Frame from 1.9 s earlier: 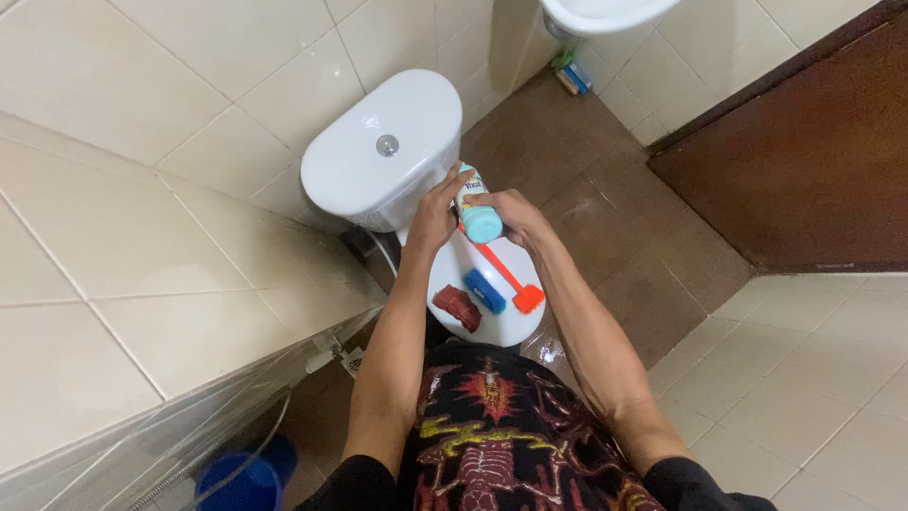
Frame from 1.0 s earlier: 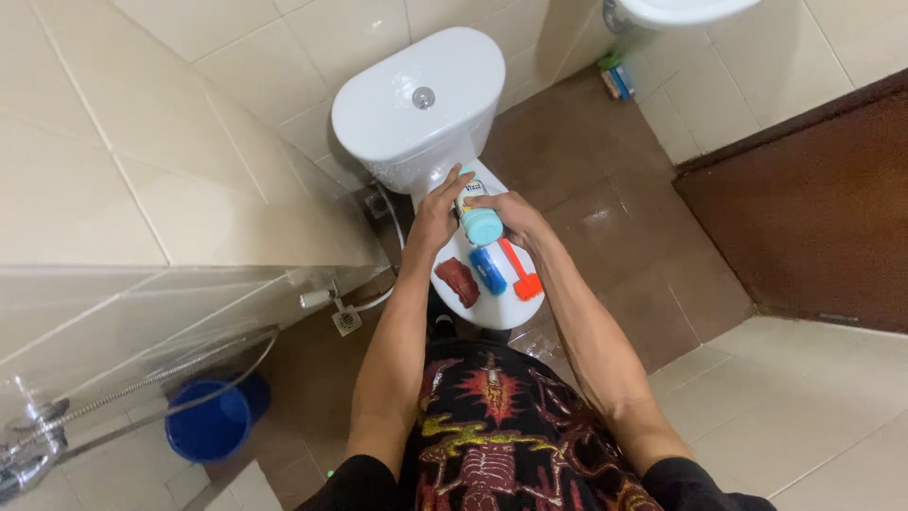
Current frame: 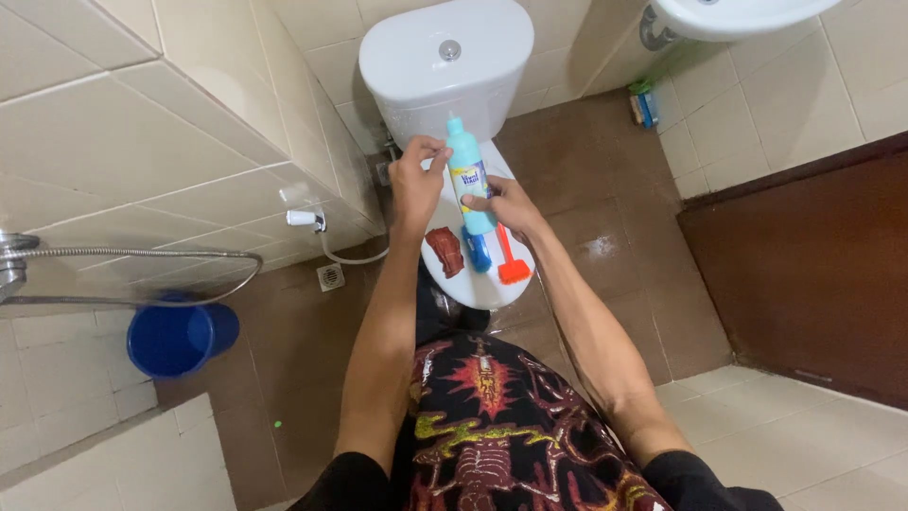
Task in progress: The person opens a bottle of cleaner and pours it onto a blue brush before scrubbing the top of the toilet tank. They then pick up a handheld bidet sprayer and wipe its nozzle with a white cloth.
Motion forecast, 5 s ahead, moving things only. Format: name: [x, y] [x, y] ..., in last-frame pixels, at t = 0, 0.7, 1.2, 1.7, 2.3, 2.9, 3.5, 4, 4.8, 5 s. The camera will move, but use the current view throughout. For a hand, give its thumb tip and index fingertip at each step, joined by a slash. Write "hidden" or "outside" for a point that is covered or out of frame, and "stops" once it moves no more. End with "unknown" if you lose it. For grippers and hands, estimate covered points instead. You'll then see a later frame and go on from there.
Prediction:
turquoise cleaner bottle: [468, 176] [469, 174] [467, 180] [451, 197] [445, 215] [472, 214] [482, 196] [492, 169] [498, 155] [497, 154]
left hand: [447, 151]/[438, 145] [475, 175]/[456, 135] [468, 190]/[462, 146] [451, 210]/[454, 167] [440, 228]/[450, 189] [467, 226]/[474, 189] [478, 210]/[477, 175] [487, 182]/[487, 149] [496, 162]/[493, 138] [494, 161]/[492, 136]
right hand: [464, 200]/[465, 192] [463, 205]/[466, 179] [465, 203]/[481, 171] [442, 211]/[466, 178] [435, 230]/[457, 199] [467, 228]/[485, 196] [477, 207]/[498, 181] [490, 182]/[506, 153] [502, 170]/[509, 142] [500, 167]/[508, 141]

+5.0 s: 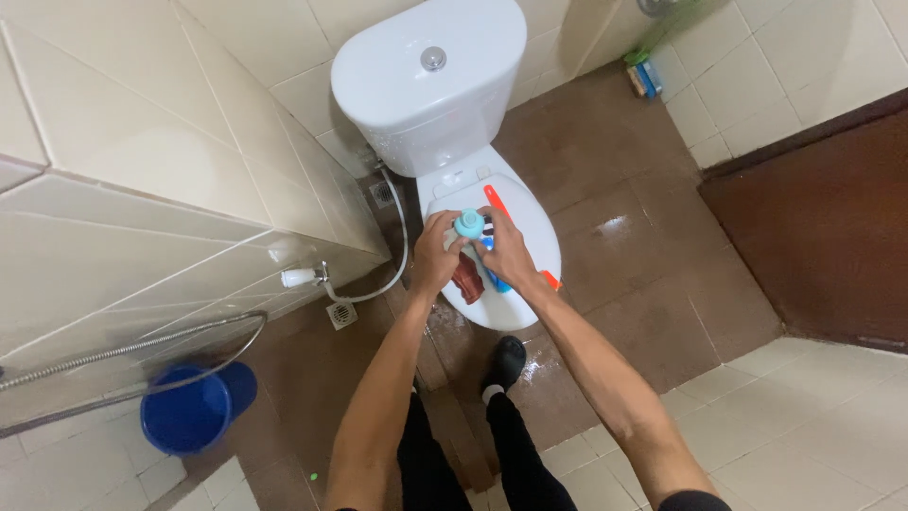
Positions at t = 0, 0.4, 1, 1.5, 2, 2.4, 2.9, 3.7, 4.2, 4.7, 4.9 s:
turquoise cleaner bottle: [470, 226] [458, 225] [451, 238] [450, 243] [450, 246] [454, 245] [450, 270] stops
blue scrub brush: [495, 271] [495, 271] [495, 271] [495, 271] [495, 271] [495, 271] [495, 271] [495, 271] [495, 271] [483, 311] [478, 316]
left hand: [466, 238]/[460, 212] [453, 237]/[448, 211] [445, 245]/[443, 225] [443, 250]/[444, 229] [443, 257]/[446, 234] [446, 267]/[442, 235] [462, 267]/[468, 245] [485, 339]/[498, 317] [472, 328]/[483, 310] [471, 327]/[481, 307] [464, 328]/[475, 309]
right hand: [474, 241]/[480, 211] [460, 238]/[466, 210] [454, 250]/[457, 224] [454, 255]/[455, 230] [455, 257]/[455, 234] [455, 261]/[464, 236] [490, 263]/[510, 247] [516, 349]/[538, 333] [487, 342]/[502, 328] [487, 339]/[496, 324] [486, 338]/[494, 329]

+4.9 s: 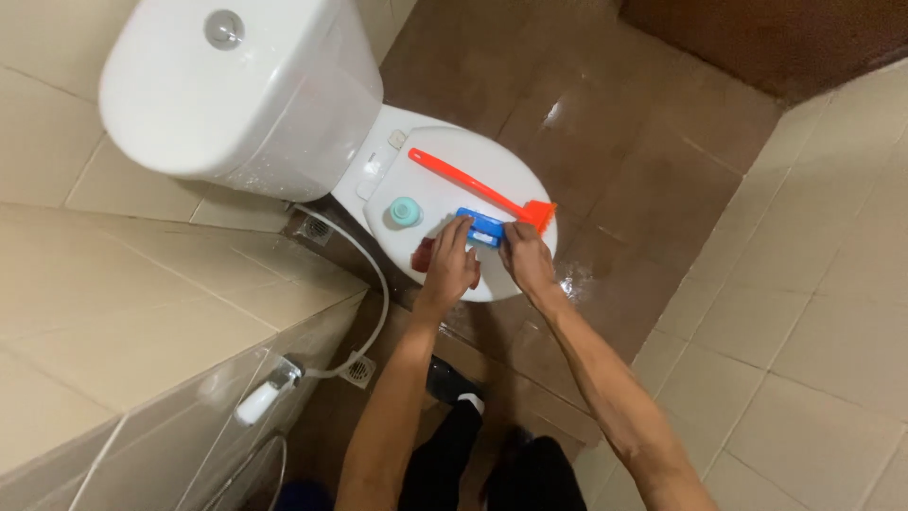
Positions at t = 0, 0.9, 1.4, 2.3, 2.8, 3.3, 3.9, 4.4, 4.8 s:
blue scrub brush: [481, 227] [180, 352] outside outside outside [292, 396] [292, 87] outside outside
left hand: [472, 247]/[469, 216] [85, 500]/outside outside outside outside outside [313, 75]/[240, 108] outside outside
right hand: [505, 242]/[506, 226] [125, 438]/[40, 416] outside outside outside [303, 370]/[95, 429] outside outside outside

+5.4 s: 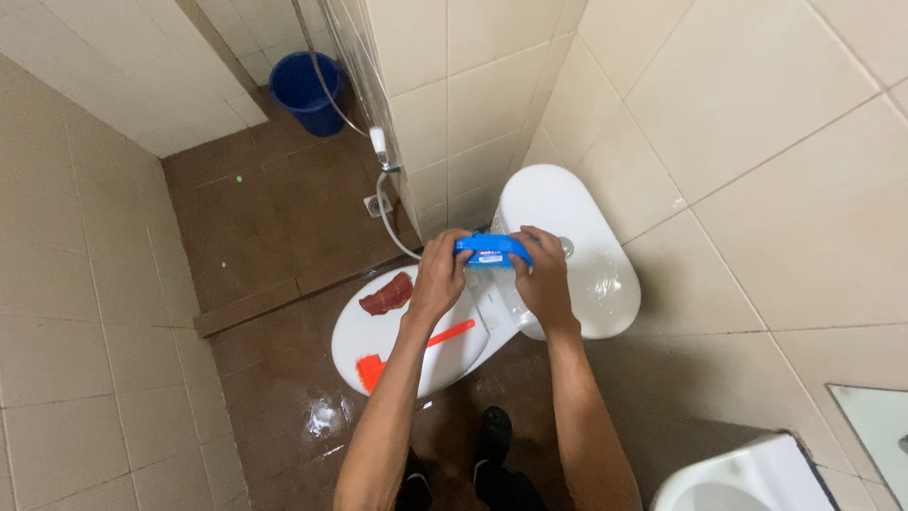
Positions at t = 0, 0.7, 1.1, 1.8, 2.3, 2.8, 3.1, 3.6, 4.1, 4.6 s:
blue scrub brush: [491, 251] [531, 213] [545, 199] [544, 194] [544, 195] [543, 182] [543, 175] [543, 161] stops
left hand: [469, 252]/[467, 234] [512, 214]/[513, 198] [529, 199]/[528, 185] [533, 195]/[528, 175] [534, 210]/[534, 176] [530, 194]/[529, 165] [532, 187]/[531, 159] [535, 175]/[534, 143] stops
right hand: [510, 257]/[512, 237] [548, 221]/[549, 202] [562, 207]/[562, 189] [551, 201]/[560, 177] [548, 212]/[558, 189] [545, 200]/[551, 171] [546, 194]/[548, 163] [545, 181]/[549, 150] stops

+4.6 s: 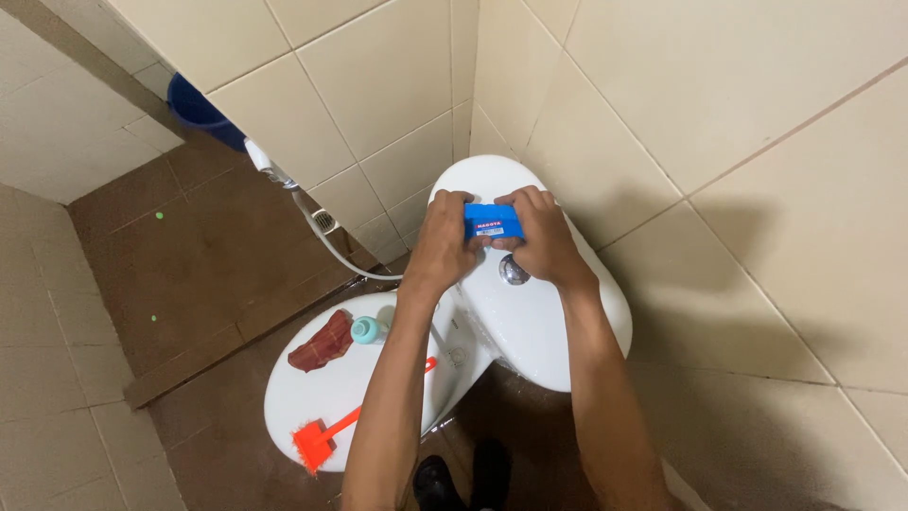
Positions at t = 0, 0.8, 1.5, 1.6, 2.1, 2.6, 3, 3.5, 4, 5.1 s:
blue scrub brush: [491, 221] [480, 207] [476, 211] [475, 209] [479, 211] [480, 210] [485, 215] [499, 206] [488, 186] [487, 204]
left hand: [485, 242]/[471, 201] [475, 228]/[455, 188] [474, 233]/[450, 196] [474, 231]/[452, 194] [476, 231]/[454, 194] [478, 230]/[456, 194] [481, 236]/[462, 201] [494, 230]/[476, 194] [485, 209]/[463, 170] [489, 226]/[469, 191]
right hand: [491, 247]/[499, 207] [488, 228]/[489, 187] [483, 234]/[485, 195] [482, 233]/[486, 192] [484, 233]/[488, 193] [485, 233]/[488, 193] [490, 238]/[494, 199] [502, 233]/[508, 191] [496, 210]/[497, 168] [507, 223]/[502, 188]

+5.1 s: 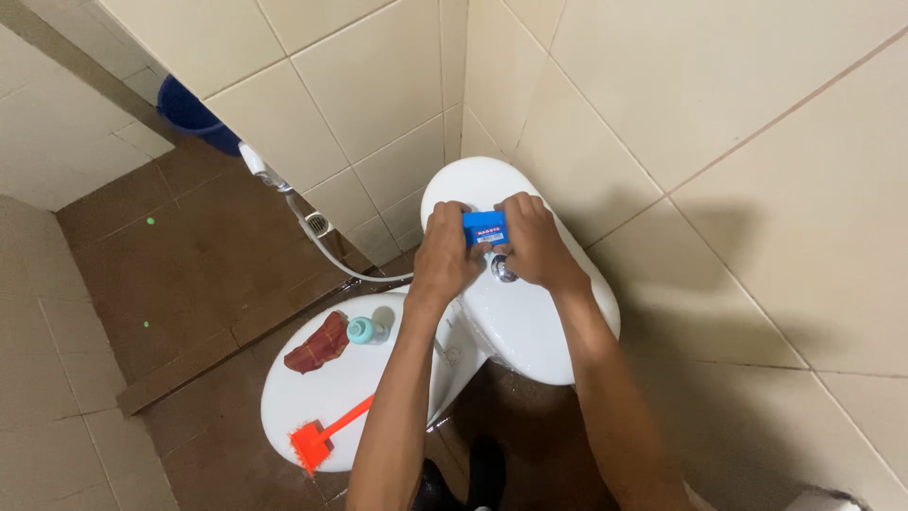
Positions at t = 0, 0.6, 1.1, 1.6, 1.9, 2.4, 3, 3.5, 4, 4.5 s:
blue scrub brush: [485, 229] [490, 219] [490, 223] [489, 234] [492, 236] [496, 259] [494, 262] [500, 276] [486, 285] [477, 273]
left hand: [486, 251]/[467, 215] [486, 240]/[471, 205] [486, 242]/[470, 205] [487, 255]/[471, 219] [490, 259]/[472, 218] [493, 284]/[475, 244] [491, 286]/[475, 241] [492, 302]/[478, 256] [478, 314]/[464, 268] [468, 296]/[455, 250]
right hand: [505, 247]/[500, 213] [500, 239]/[500, 204] [503, 245]/[498, 207] [495, 255]/[497, 217] [500, 260]/[500, 218] [506, 282]/[506, 241] [505, 284]/[506, 247] [505, 299]/[516, 263] [495, 307]/[507, 273] [488, 297]/[498, 259]

